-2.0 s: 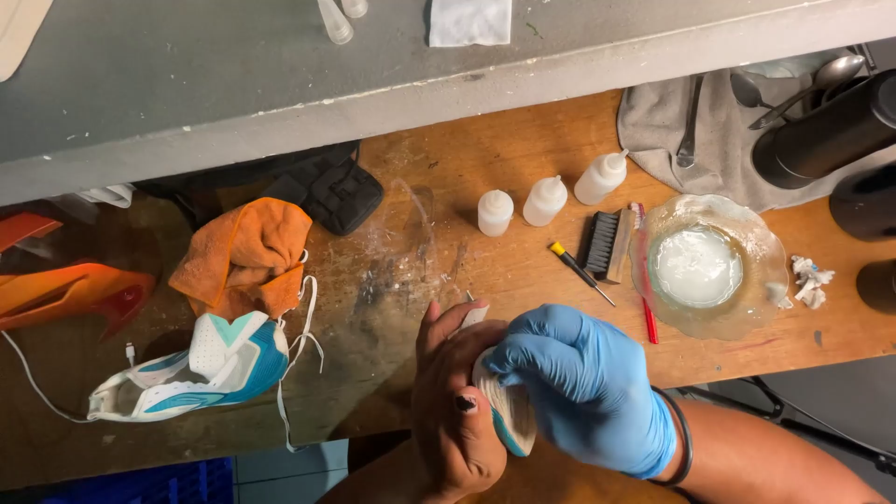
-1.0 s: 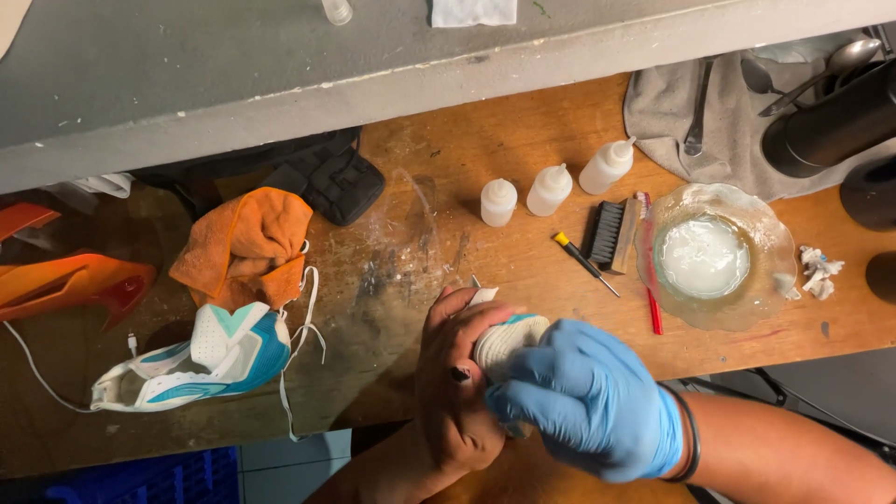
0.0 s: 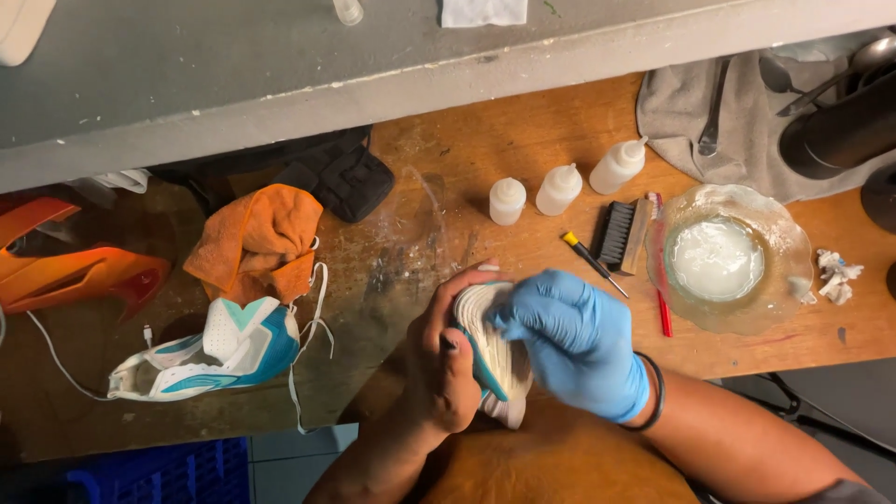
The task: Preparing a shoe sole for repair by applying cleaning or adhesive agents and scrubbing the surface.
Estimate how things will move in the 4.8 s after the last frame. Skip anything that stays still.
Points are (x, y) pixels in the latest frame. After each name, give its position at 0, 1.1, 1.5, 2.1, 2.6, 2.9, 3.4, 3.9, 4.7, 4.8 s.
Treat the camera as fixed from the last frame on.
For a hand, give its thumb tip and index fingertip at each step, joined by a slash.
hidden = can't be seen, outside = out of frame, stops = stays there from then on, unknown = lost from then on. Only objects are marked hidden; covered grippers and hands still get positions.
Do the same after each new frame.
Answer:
white and teal sneaker with cream treaded sole: (493, 350) (496, 358) (489, 333) (496, 362) (496, 365) (499, 367) (495, 371) (492, 374) (477, 351) (480, 334)
left hand: (448, 335)/(491, 275) (455, 324)/(496, 287) (441, 323)/(487, 285) (434, 338)/(485, 298) (439, 343)/(486, 299) (448, 343)/(497, 301) (451, 341)/(498, 301) (446, 347)/(494, 308) (435, 318)/(481, 284) (429, 317)/(477, 283)
right hand: (515, 314)/(503, 324) (515, 304)/(493, 313) (496, 403)/(472, 387) (544, 294)/(520, 311) (523, 308)/(508, 311) (518, 319)/(512, 313) (509, 351)/(484, 335) (514, 336)/(488, 340) (506, 350)/(482, 335) (494, 410)/(470, 391)

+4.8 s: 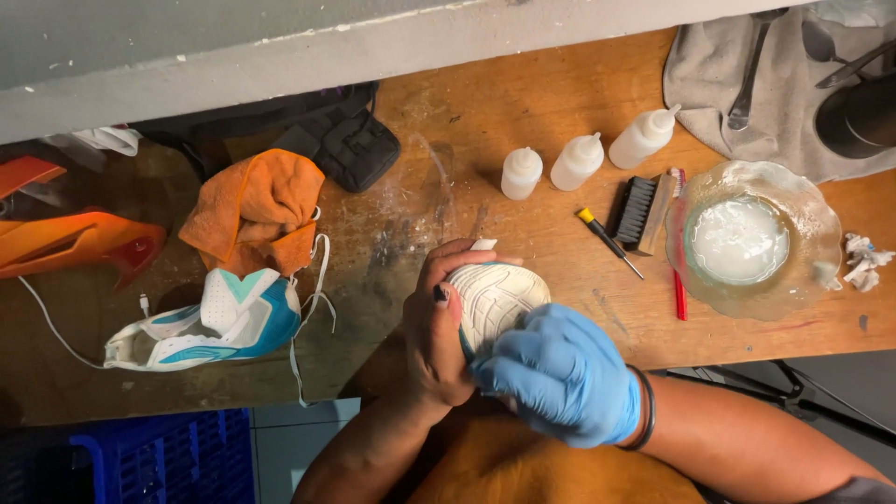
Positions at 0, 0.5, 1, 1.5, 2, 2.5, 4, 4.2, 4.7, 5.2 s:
left hand: (442, 295)/(491, 259) (441, 295)/(490, 257) (440, 282)/(490, 251) (441, 281)/(488, 250) (435, 280)/(485, 251) (435, 277)/(488, 248) (439, 284)/(486, 254) (442, 283)/(490, 253) (436, 280)/(486, 250) (433, 270)/(478, 243)
right hand: (505, 392)/(480, 372) (496, 371)/(480, 349) (513, 275)/(498, 277) (509, 310)/(492, 295) (490, 372)/(486, 347) (509, 348)/(492, 333) (524, 313)/(509, 304) (502, 357)/(494, 335) (541, 320)/(504, 316) (540, 290)/(508, 292)

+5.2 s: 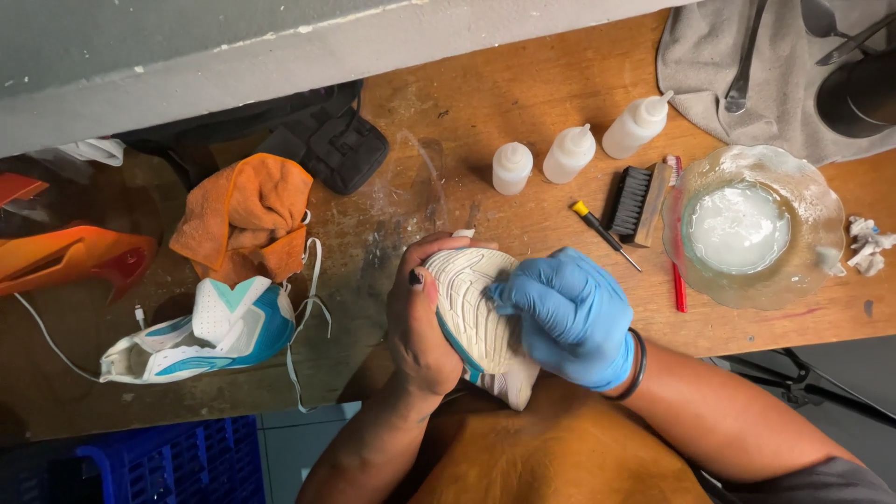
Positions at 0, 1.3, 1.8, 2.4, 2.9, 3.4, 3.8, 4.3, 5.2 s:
white and teal sneaker with cream treaded sole: (480, 322) (462, 325) (470, 328) (462, 314) (466, 316) (465, 302) (469, 299) (466, 305) (480, 354)
left hand: (420, 276)/(467, 245) (406, 293)/(455, 257) (397, 285)/(455, 252) (401, 275)/(451, 247) (397, 265)/(453, 238) (396, 260)/(450, 234) (411, 262)/(459, 237) (400, 263)/(442, 238) (402, 246)/(459, 238)
right hand: (533, 289)/(501, 293) (510, 325)/(482, 330) (514, 305)/(502, 303) (491, 350)/(487, 336) (498, 318)/(494, 307) (475, 361)/(477, 353) (495, 357)/(488, 336) (502, 375)/(493, 356) (524, 336)/(536, 329)

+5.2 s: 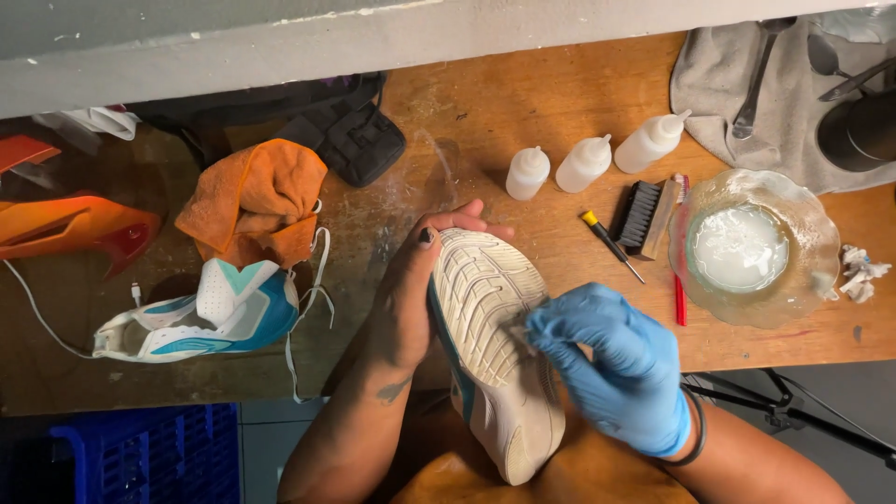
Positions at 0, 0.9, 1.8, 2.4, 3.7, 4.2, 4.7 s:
white and teal sneaker with cream treaded sole: (496, 350) (487, 346) (486, 347) (496, 359) (501, 371) stops
left hand: (428, 239)/(481, 236) (433, 261)/(469, 242) (436, 264)/(470, 242) (432, 261)/(462, 240) (446, 290)/(478, 259) (448, 295)/(482, 267) (454, 300)/(488, 271)
right hand: (536, 337)/(550, 330) (502, 377)/(479, 364) (500, 338)/(473, 327) (513, 310)/(507, 301) (520, 336)/(505, 324) (550, 333)/(530, 323) (534, 366)/(503, 343)

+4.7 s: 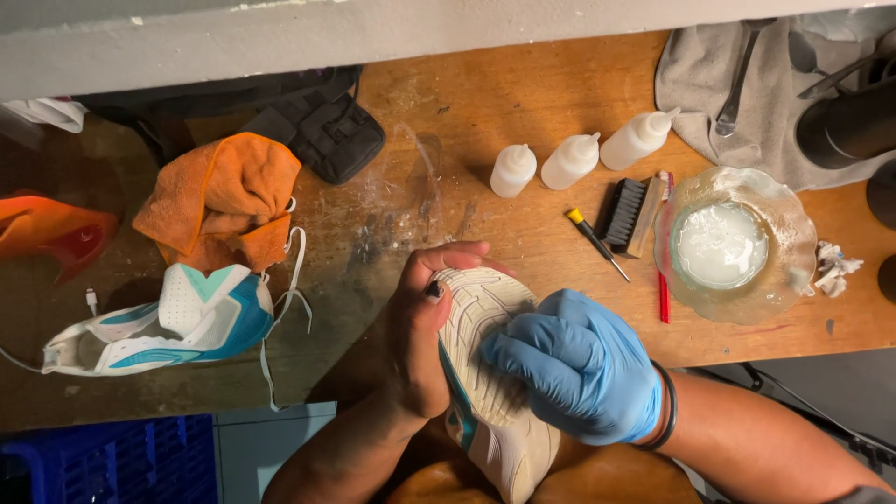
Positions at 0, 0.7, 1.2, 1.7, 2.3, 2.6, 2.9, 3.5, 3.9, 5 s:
small screwdriver with black and yellow handle: (598, 244) (598, 244) (598, 244) (598, 244) (598, 244) (580, 225) (592, 231) (668, 414) (661, 380) (642, 355)
left hand: (440, 303)/(475, 271) (427, 307)/(463, 283) (435, 313)/(476, 281) (429, 313)/(472, 281) (432, 335)/(475, 300) (436, 348)/(482, 308) (432, 342)/(481, 305) (447, 326)/(494, 293) (447, 322)/(487, 291) (442, 307)/(481, 281)
right hand: (523, 368)/(491, 345) (726, 331)/(730, 337) unknown

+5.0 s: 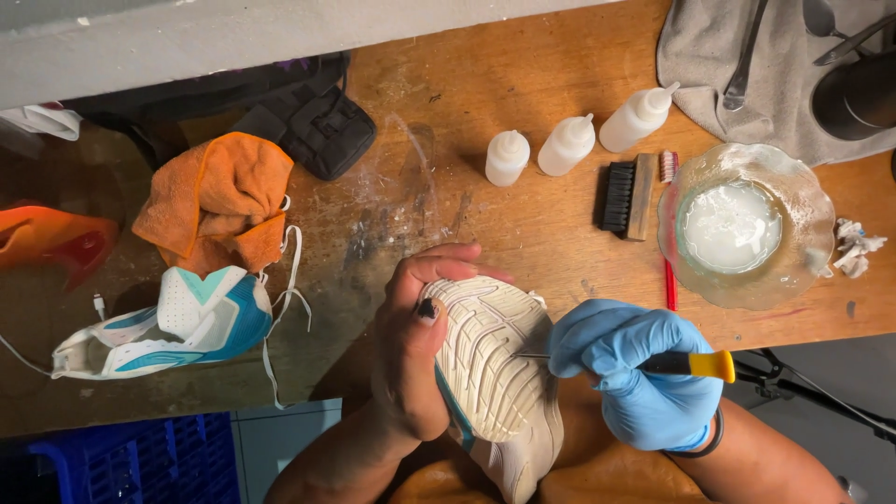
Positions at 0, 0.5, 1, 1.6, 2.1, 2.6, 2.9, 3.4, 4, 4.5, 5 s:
white and teal sneaker with cream treaded sole: (498, 378) (499, 376) (499, 377) (496, 376) (500, 382) (504, 383) (501, 382) (500, 385) (472, 398) (459, 380) (477, 369)
small screwdriver with black and yellow handle: (637, 361) (653, 357) (623, 313) (613, 304) (649, 291) (604, 296) (593, 284) (585, 307) (558, 253) (555, 263) (555, 263)
small white cotton wad: (538, 298) (538, 298) (538, 298) (538, 298) (538, 298) (538, 298) (538, 298) (538, 298) (538, 298) (548, 299) (478, 330)
left hand: (429, 313)/(471, 281) (427, 308)/(472, 278) (426, 310)/(467, 277) (421, 306)/(463, 277) (428, 323)/(470, 287) (432, 329)/(481, 291) (433, 326)/(479, 286) (435, 326)/(483, 285) (394, 344)/(446, 303) (381, 312)/(417, 272) (431, 304)/(439, 257)
right hand: (602, 372)/(603, 367) (592, 378)/(585, 373) (576, 334)/(578, 314) (579, 321)/(574, 303) (616, 320)/(615, 295) (581, 329)/(573, 310) (577, 311)/(566, 295) (572, 330)/(557, 313) (563, 275)/(568, 241) (558, 303)/(553, 291) (498, 324)/(495, 307)

